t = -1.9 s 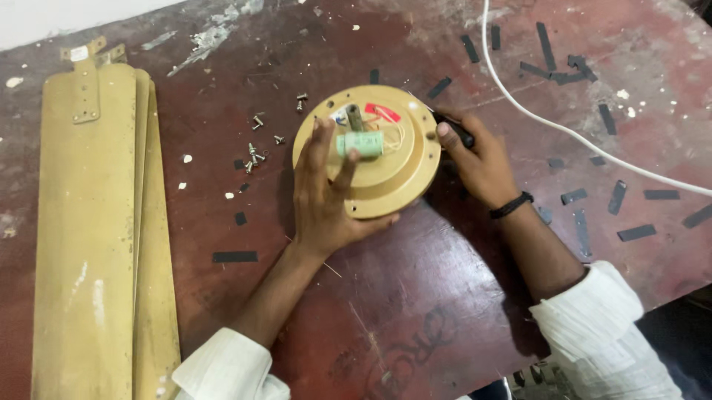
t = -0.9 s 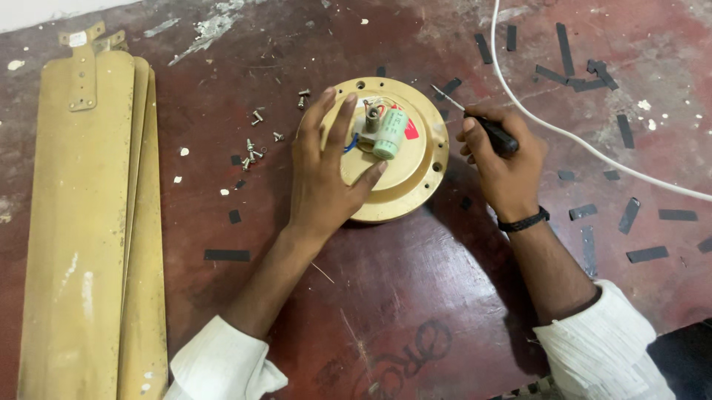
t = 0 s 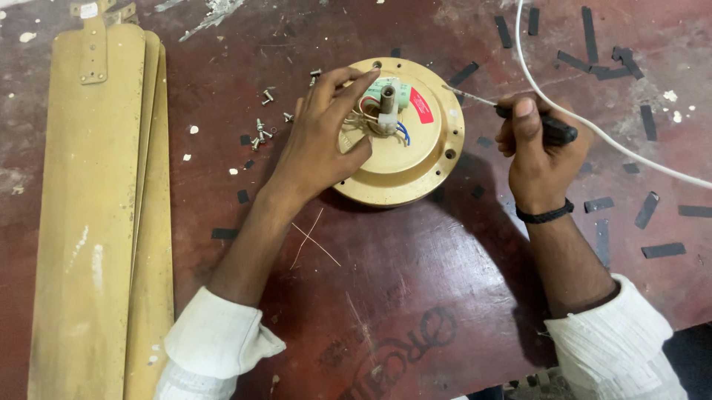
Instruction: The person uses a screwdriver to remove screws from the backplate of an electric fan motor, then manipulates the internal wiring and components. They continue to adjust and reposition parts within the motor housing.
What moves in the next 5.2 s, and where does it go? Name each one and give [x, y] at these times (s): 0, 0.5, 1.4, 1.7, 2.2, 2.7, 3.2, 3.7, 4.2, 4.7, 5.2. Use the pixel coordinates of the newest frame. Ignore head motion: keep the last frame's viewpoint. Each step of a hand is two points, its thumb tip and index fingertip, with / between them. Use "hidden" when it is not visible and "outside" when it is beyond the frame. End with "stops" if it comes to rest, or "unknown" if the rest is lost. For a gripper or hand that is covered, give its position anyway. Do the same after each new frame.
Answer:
black-handled screwdriver: [514, 113] [510, 118] [460, 120] [442, 134] [445, 130] [455, 122] [435, 115] [450, 107] [400, 123] [407, 112] [426, 112]
green cylindrical capacitor: [388, 91] [409, 107] [401, 133] [381, 131] [374, 127] [389, 138] [398, 134] [387, 135] [369, 138] [356, 137] [366, 148]
left hand: [366, 145]/[373, 73] [378, 151]/[407, 65] [412, 167]/[390, 83] [393, 155]/[379, 80] [367, 149]/[368, 90] [372, 154]/[375, 98] [398, 165]/[388, 92] [371, 149]/[363, 102] [378, 152]/[367, 110] [356, 143]/[346, 106] [380, 155]/[377, 119]
right hand: [526, 101]/[505, 112] [518, 109]/[501, 114] [446, 142]/[451, 106] [432, 159]/[434, 126] [423, 162]/[433, 124] [411, 162]/[443, 116] [410, 150]/[424, 113] [417, 149]/[440, 106] [383, 161]/[395, 128] [384, 155]/[396, 119] [397, 158]/[415, 119]

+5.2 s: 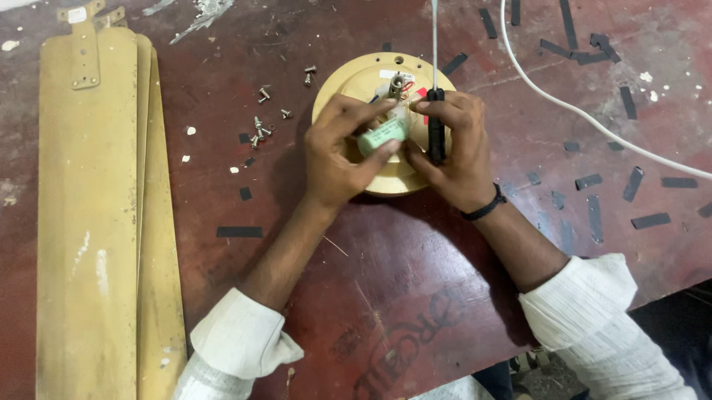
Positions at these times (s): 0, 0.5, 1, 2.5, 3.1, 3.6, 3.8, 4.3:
black-handled screwdriver: [435, 98] [426, 103] [434, 112] [439, 103] [437, 94] [440, 95] [437, 95] [435, 102]
green cylindrical capacitor: [380, 136] [394, 140] [417, 156] [473, 83] [473, 83] [473, 83] [473, 83] [398, 46]
white plastic capacitor holder: [397, 110] [401, 109] [401, 117] [403, 118] [409, 112] [410, 113] [412, 119] [417, 125]
left hand: [392, 142]/[389, 106] [389, 140]/[400, 99] [409, 168]/[419, 103] [419, 134]/[396, 87] [420, 133]/[387, 90] [398, 117]/[381, 105] [392, 114]/[383, 107] [393, 118]/[387, 108]
right hand: [407, 145]/[425, 104] [422, 142]/[427, 111] [445, 144]/[436, 120] [431, 135]/[433, 107] [433, 124]/[434, 98] [420, 128]/[434, 102] [413, 136]/[434, 110] [420, 139]/[434, 122]

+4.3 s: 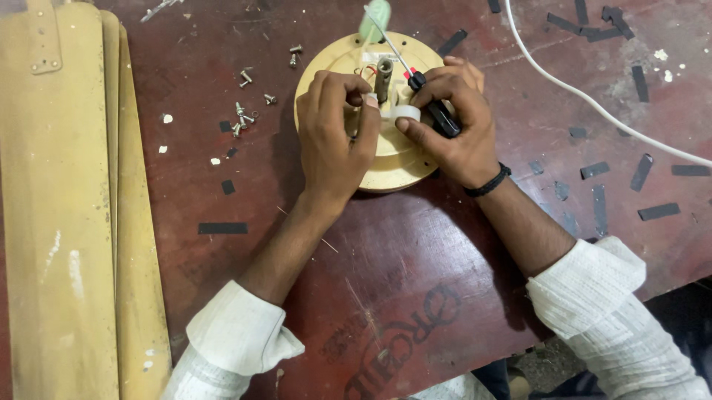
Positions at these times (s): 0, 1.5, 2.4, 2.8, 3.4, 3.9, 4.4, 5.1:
round tan fan motor housing: [374, 110] [378, 114] [373, 98] [369, 66] [351, 29] stops
black-handled screwdriver: [419, 84] [478, 64] [473, 58] [456, 39] [473, 67] [444, 97] [466, 110] [443, 162]
green cylindrical capacitor: [375, 20] [397, 29] [388, 5] outside outside stops
white plastic capacitor holder: [398, 111] [348, 64] [347, 46] [343, 5] outside stops
left hand: [372, 103]/[365, 92] [349, 97]/[337, 47] [389, 183]/[356, 93] [366, 153]/[352, 63] [289, 155]/[261, 107] [256, 152]/[207, 116] [257, 152]/[220, 119] [269, 158]/[265, 133]
right hand: [404, 126]/[419, 106] [473, 77]/[469, 73] [446, 77]/[477, 29] [427, 58]/[462, 22] [455, 68]/[465, 61] [428, 105]/[440, 105] [446, 102]/[459, 103] [424, 164]/[445, 163]

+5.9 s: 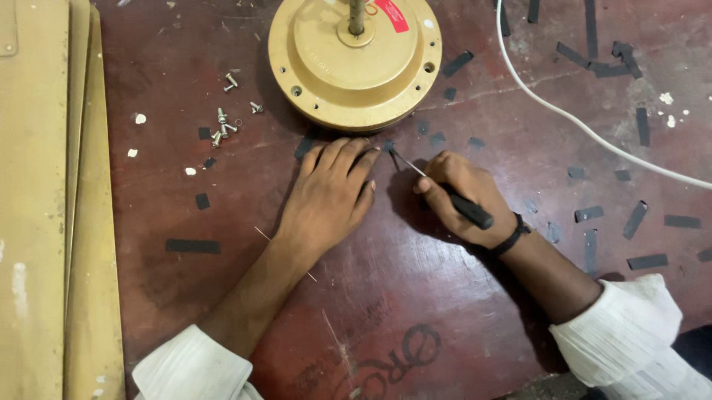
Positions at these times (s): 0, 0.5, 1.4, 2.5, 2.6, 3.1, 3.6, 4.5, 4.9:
black-handled screwdriver: [446, 191] [444, 188] [438, 189] [456, 158] [457, 156] [422, 166] [489, 127] [455, 127] [423, 155]
black tape strip: [388, 147] [388, 147] [388, 147] hidden hidden [409, 161] [435, 146] [418, 138] [418, 138]
left hand: [372, 186]/[373, 150] [370, 187]/[370, 150] [372, 187]/[372, 150] [376, 151]/[379, 151] [373, 154]/[375, 152] [406, 156]/[400, 152] [419, 161]/[403, 171] [261, 142]/[254, 112] [237, 133]/[223, 108]
right hand: [424, 182]/[436, 184] [425, 187]/[437, 184] [418, 192]/[431, 189] [435, 142]/[444, 151] [436, 142]/[445, 150] [408, 176]/[413, 150] [505, 116]/[507, 104] [473, 132]/[465, 115] [443, 158]/[437, 143]

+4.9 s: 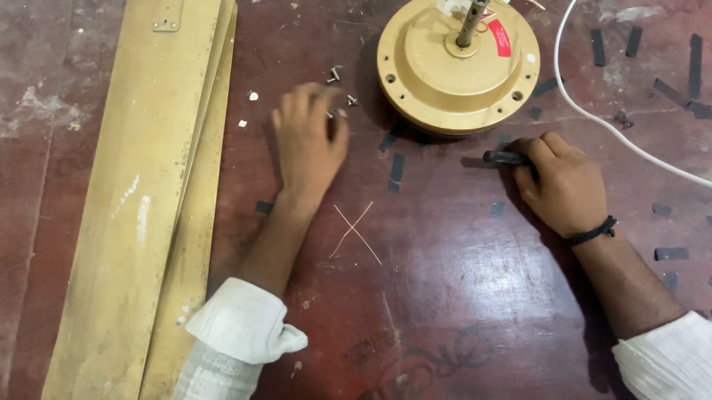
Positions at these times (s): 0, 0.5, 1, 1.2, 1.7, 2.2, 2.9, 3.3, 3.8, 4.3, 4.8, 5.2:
round tan fan motor housing: [458, 63] [458, 63] [458, 63] [458, 63] [454, 72] [448, 72] [459, 96] [458, 97] [457, 89] [456, 96] [455, 91] [453, 91]
black-handled screwdriver: [501, 158] [497, 149] [494, 149] [492, 148] [493, 154] [541, 55] [552, 86] [567, 98] [524, 124] [510, 137] [511, 127] [472, 74]
green cylindrical capacitor: hidden [497, 1] [497, 1] [497, 1] [497, 1] [490, 1] [486, 24] [490, 28] [471, 23] stops
white plastic capacitor holder: [452, 6] [452, 6] [452, 6] [452, 6] [452, 6] [445, 9] [452, 41] [455, 41] [443, 45] stops
small metal screw: hidden hidden [400, 70] [401, 78] [402, 91] hidden hidden [396, 108] [417, 132] stops
left hand: [342, 116]/[336, 93] [353, 107]/[351, 99] [373, 71]/[376, 71] [377, 78]/[376, 76] [387, 87]/[375, 77] [388, 88]/[373, 80] [396, 112]/[376, 78] [390, 106]/[379, 81] [389, 105]/[380, 99] [397, 114]/[386, 89] [399, 114]/[395, 94] [403, 117]/[396, 100]
right hand: [520, 163]/[516, 148] [513, 160]/[515, 146] [510, 161]/[514, 146] [511, 159]/[514, 146] [510, 166]/[513, 152] [525, 61]/[523, 71] [526, 99]/[534, 96] [539, 101]/[552, 99] [501, 132]/[515, 109] [519, 128]/[567, 86] [525, 125]/[580, 83] [478, 76]/[510, 17]

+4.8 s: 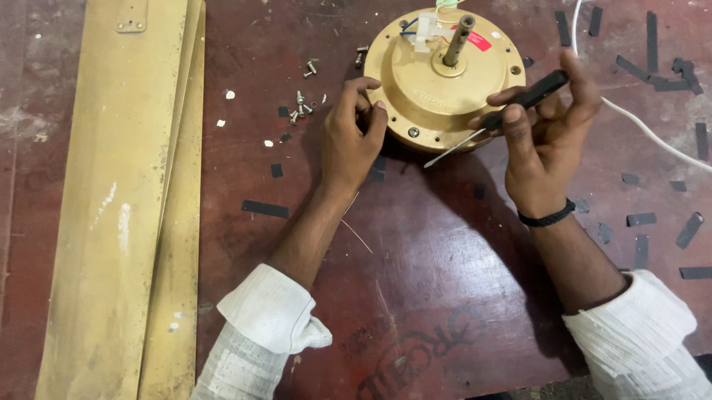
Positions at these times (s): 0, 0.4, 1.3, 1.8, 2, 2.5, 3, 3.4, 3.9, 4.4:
black-handled screwdriver: [500, 116] [468, 66] [431, 60] [422, 75] [431, 77] [432, 76] [444, 88] [449, 89] [451, 76] [443, 80]
small metal screw: [414, 132] [414, 132] [414, 132] [407, 124] [408, 121] [410, 124] [406, 126] [418, 116] [432, 115] [418, 118]
left hand: [380, 105]/[375, 83] [384, 107]/[376, 89] [390, 111]/[377, 83] [387, 107]/[380, 84] [385, 109]/[380, 85] [385, 110]/[381, 86] [384, 112]/[380, 89] [382, 108]/[377, 85] [376, 114]/[374, 95] [360, 96]/[359, 82]
right hand: [514, 112]/[569, 67] [472, 67]/[511, 3] [428, 68]/[444, 16] [437, 65]/[429, 24] [435, 70]/[449, 11] [454, 54]/[448, 19] [441, 62]/[481, 45] [465, 93]/[463, 58] [473, 77]/[454, 41] [449, 65]/[453, 27]

